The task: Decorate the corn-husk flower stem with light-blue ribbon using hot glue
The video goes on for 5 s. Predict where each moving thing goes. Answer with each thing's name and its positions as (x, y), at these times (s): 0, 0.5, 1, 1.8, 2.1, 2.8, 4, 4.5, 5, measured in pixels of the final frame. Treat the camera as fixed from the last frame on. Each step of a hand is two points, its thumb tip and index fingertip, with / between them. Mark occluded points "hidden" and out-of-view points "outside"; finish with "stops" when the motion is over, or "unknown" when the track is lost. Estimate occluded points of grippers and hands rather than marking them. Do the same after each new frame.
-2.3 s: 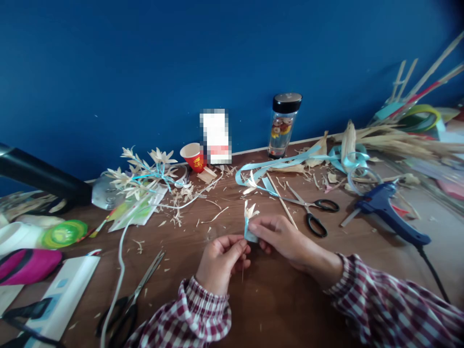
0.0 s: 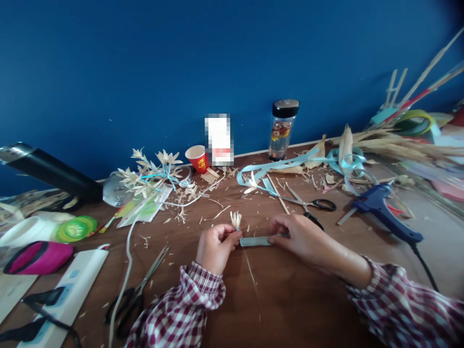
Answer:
short light-blue ribbon strip: (255, 242) (250, 243) (262, 238) (264, 238) (264, 239) (244, 244) stops
blue hot glue gun: (380, 206) (380, 206) (380, 206) (447, 186) (421, 191) (274, 241) stops
right hand: (271, 238)/(273, 236) (273, 246)/(263, 247) (359, 226)/(348, 222) (446, 201)/(442, 198) (435, 201)/(410, 216) (289, 250)/(282, 242) (286, 255)/(279, 253) (289, 258)/(282, 258) (287, 256)/(281, 257)

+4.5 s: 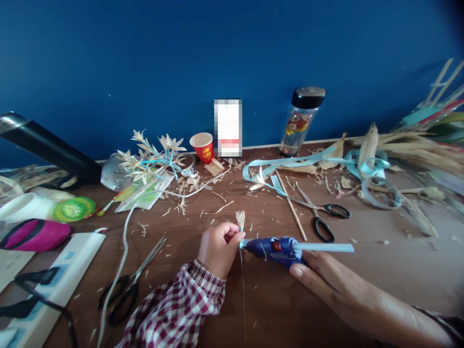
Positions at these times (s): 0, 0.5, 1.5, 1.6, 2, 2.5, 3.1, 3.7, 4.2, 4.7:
blue hot glue gun: (278, 250) (279, 248) (276, 246) (279, 245) (275, 247) (280, 249) (280, 244) (278, 245) (278, 243) (284, 242)
right hand: (296, 268)/(287, 265) (294, 266)/(286, 265) (291, 260)/(283, 262) (296, 259)/(286, 256) (289, 262)/(283, 262) (297, 264)/(289, 262) (295, 260)/(287, 259) (293, 261)/(287, 263) (293, 258)/(286, 260) (301, 259)/(295, 249)

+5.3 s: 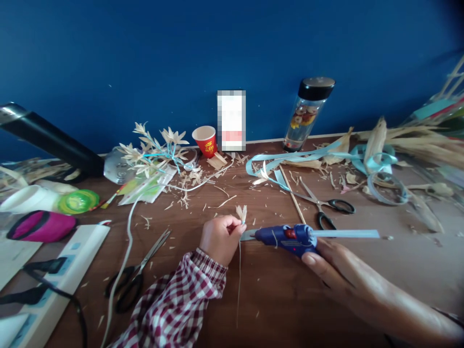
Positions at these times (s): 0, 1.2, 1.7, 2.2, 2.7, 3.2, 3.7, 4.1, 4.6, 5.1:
short light-blue ribbon strip: (248, 236) (245, 236) (246, 237) (246, 236) (246, 237) (249, 235) (247, 236) (265, 234) stops
blue hot glue gun: (290, 238) (278, 236) (280, 237) (279, 237) (281, 237) (288, 237) (284, 239) (323, 233) (416, 212) (400, 211)
right hand: (306, 259)/(300, 244) (291, 250)/(290, 256) (296, 254)/(292, 255) (296, 252)/(293, 253) (298, 253)/(293, 254) (303, 253)/(299, 254) (301, 259)/(297, 254) (333, 253)/(318, 245) (417, 228)/(421, 214) (422, 219)/(405, 200)

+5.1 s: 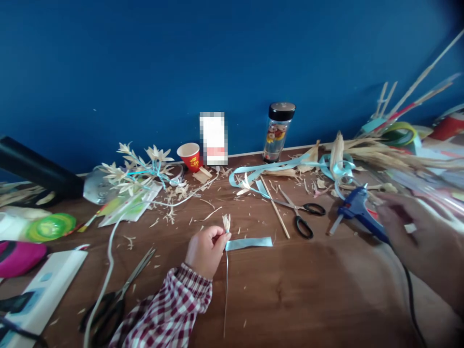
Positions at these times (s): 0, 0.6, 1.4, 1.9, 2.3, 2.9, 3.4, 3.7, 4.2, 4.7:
short light-blue ribbon strip: (249, 243) (232, 245) (236, 243) (235, 243) (234, 244) (234, 245) (235, 245) (235, 247) (236, 249) (239, 246)
left hand: (229, 233)/(228, 240) (228, 230)/(227, 240) (231, 233)/(226, 239) (230, 230)/(223, 236) (232, 233)/(225, 239) (232, 235)/(226, 241) (232, 235)/(225, 241) (234, 236)/(225, 239) (236, 234)/(231, 240) (239, 232)/(229, 235)
right hand: (366, 214)/(353, 199) (247, 242)/(243, 243) (249, 242)/(241, 243) (245, 238)/(241, 246) (242, 243)/(241, 249) (240, 238)/(238, 247) (240, 238)/(242, 246) (241, 241)/(244, 249) (242, 246)/(246, 254) (246, 243)/(248, 250)

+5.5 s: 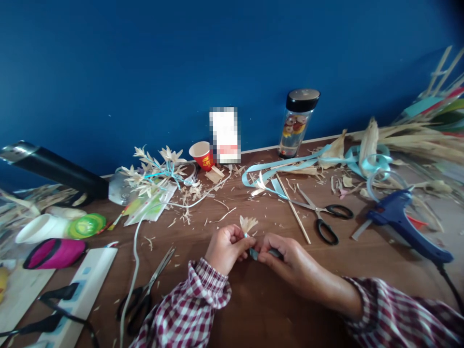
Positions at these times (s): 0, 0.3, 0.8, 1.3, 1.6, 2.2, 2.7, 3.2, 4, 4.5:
short light-blue ribbon strip: (254, 254) (253, 257) (253, 256) (254, 254) (254, 254) (254, 257) (257, 256) (267, 260) (267, 253) (272, 250)
left hand: (257, 239)/(246, 242) (258, 244)/(243, 244) (257, 242)/(245, 243) (251, 243)/(251, 238) (254, 242)/(251, 242) (256, 245)/(247, 243) (257, 244)/(250, 243) (259, 246)/(243, 246) (251, 233)/(252, 236) (263, 245)/(259, 247)
right hand: (262, 255)/(266, 262) (260, 256)/(264, 264) (260, 257)/(263, 263) (260, 254)/(263, 261) (260, 255)/(264, 262) (259, 257)/(263, 264) (261, 259)/(265, 263) (262, 263)/(266, 267) (261, 258)/(272, 258) (263, 253)/(275, 254)

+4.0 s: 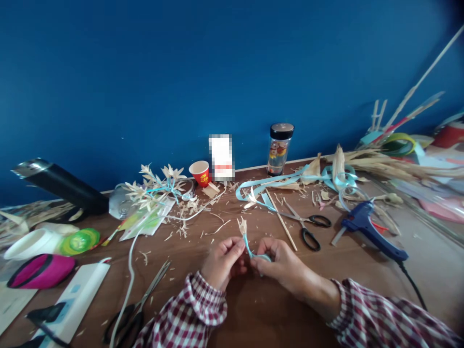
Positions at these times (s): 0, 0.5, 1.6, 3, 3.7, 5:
short light-blue ribbon strip: (258, 257) (262, 255) (256, 251) (252, 253) (253, 252) (250, 251)
left hand: (243, 238)/(245, 244) (254, 249)/(251, 253) (246, 244)/(244, 247) (248, 243)/(248, 239) (251, 246)/(247, 241) (251, 249)/(247, 241)
right hand: (252, 261)/(263, 261) (255, 258)/(265, 258) (254, 251)/(258, 255) stops

